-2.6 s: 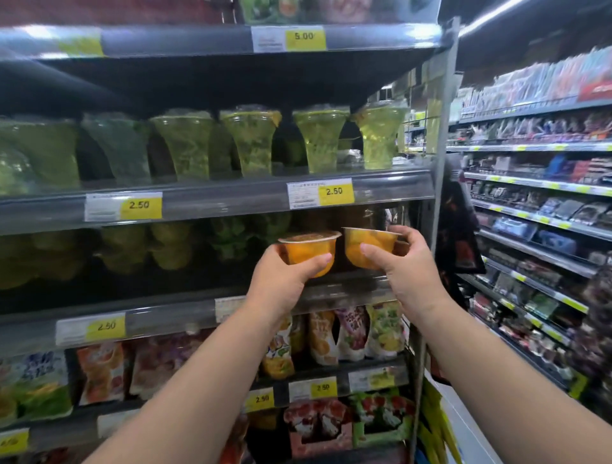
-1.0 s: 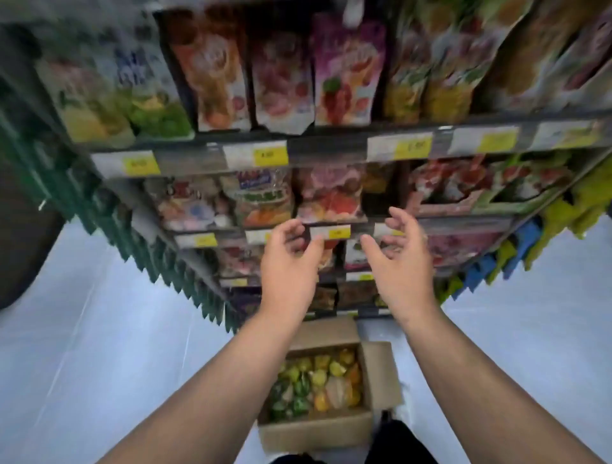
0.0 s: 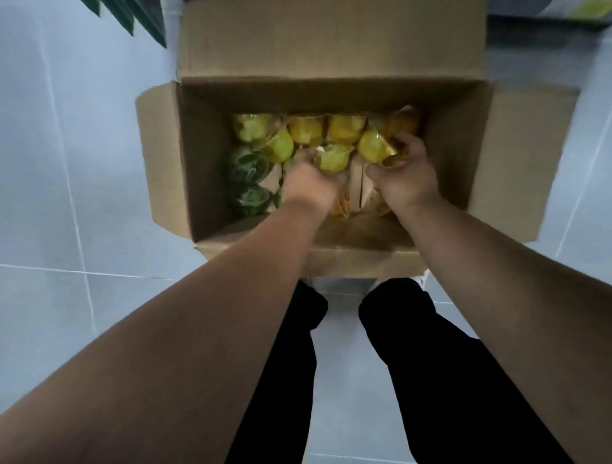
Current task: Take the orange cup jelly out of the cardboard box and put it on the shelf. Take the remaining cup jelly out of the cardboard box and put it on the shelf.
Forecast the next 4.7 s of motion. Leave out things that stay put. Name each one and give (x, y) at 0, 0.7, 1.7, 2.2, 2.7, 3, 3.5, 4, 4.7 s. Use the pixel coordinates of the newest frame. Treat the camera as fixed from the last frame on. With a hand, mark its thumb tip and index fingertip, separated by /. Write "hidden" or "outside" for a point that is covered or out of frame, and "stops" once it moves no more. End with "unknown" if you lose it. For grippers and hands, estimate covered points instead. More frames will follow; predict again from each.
yellow jelly cup: (333, 158) (341, 148) hidden hidden hidden hidden hidden hidden hidden
right hand: (369, 158)/(400, 133) (363, 132)/(399, 146) unknown

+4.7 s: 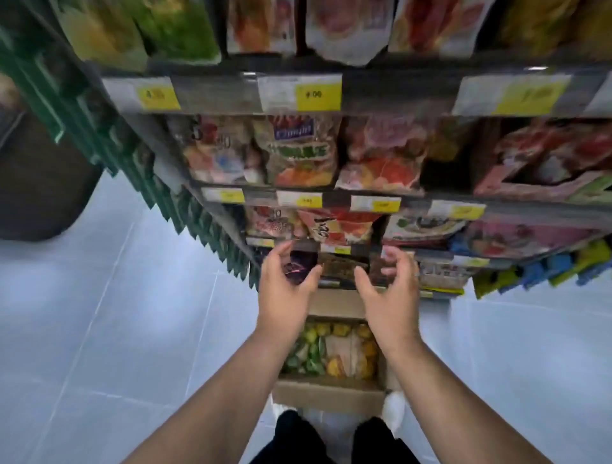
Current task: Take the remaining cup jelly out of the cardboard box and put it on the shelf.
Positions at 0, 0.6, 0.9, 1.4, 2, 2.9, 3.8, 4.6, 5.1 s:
yellow jelly cup with pale fruit: (297, 329) (297, 329) (297, 329) (298, 327) (295, 329) (252, 169) hidden hidden hidden
yellow jelly cup: (308, 338) (308, 338) (308, 338) (308, 328) (316, 334) (365, 153) hidden hidden hidden
left hand: (316, 271)/(293, 248) (301, 347)/(290, 333) (299, 340)/(288, 325) (303, 329)/(292, 323) (302, 333)/(288, 323) (292, 191)/(213, 113) unknown
right hand: (355, 270)/(376, 252) (318, 346)/(327, 336) (305, 343)/(315, 325) (309, 336)/(308, 332) (310, 337)/(322, 330) (348, 158)/(397, 107) unknown

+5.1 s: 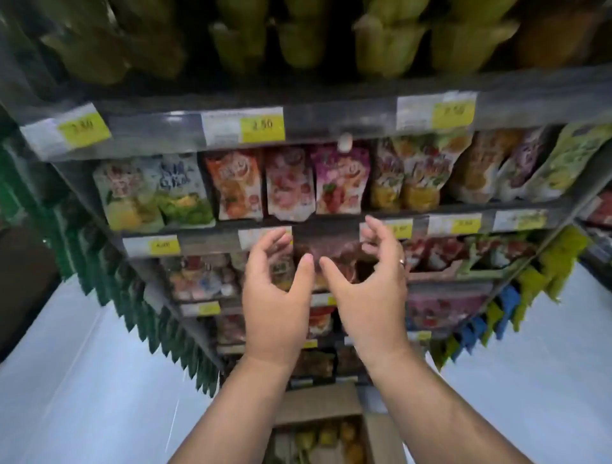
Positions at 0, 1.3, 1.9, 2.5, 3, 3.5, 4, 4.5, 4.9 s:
green jelly cup: hidden hidden outside (275, 430) (227, 320) (177, 196) (198, 42) (221, 77) (222, 81)
green jelly cup: outside outside outside (303, 432) (278, 321) (265, 204) (285, 45) (298, 69) (304, 71)
left hand: (307, 254)/(292, 231) outside/(276, 462) outside (280, 445)/(279, 427) (243, 349)/(237, 312) (203, 223)/(181, 177) (225, 30)/(171, 32) (234, 75)/(187, 88) (223, 119)/(158, 88)
right hand: (319, 257)/(359, 215) outside/(306, 462) outside (294, 435)/(296, 419) (258, 338)/(264, 314) (230, 224)/(238, 182) (245, 45)/(258, 1) (275, 73)/(293, 47) (265, 110)/(303, 58)

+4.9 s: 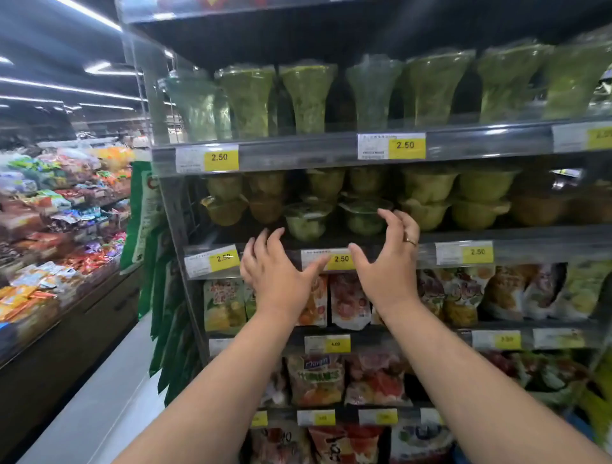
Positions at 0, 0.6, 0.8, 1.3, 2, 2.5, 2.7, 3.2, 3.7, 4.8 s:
green jelly cup: outside outside outside outside outside outside outside outside (276, 349) (312, 194)
green jelly cup: outside outside outside outside outside outside outside outside (333, 334) (367, 197)
left hand: (325, 256)/(281, 234) (306, 454)/(285, 435) outside outside outside outside outside outside/(287, 448) (302, 344)/(252, 301) (334, 199)/(299, 177)
right hand: (352, 250)/(377, 221) (329, 454)/(348, 426) outside outside outside outside outside outside/(332, 456) (314, 347)/(323, 318) (350, 199)/(371, 183)

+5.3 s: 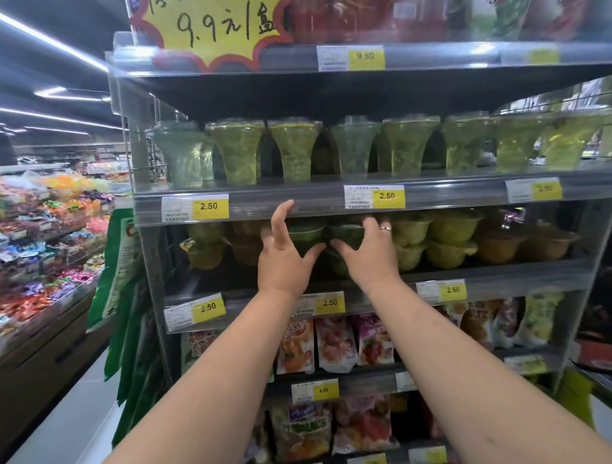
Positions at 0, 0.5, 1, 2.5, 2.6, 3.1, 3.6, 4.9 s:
orange mixed-fruit jelly cup: outside outside outside outside outside outside outside (207, 300)
yellow-orange mixed-fruit jelly cup: outside outside outside outside outside outside outside (271, 291)
left hand: (322, 243)/(292, 202) (315, 290)/(271, 256) (328, 442)/(306, 413) outside outside outside outside (228, 293)/(191, 259)
right hand: (334, 238)/(356, 227) (335, 274)/(371, 237) (340, 441)/(357, 412) outside outside outside outside (258, 273)/(277, 272)

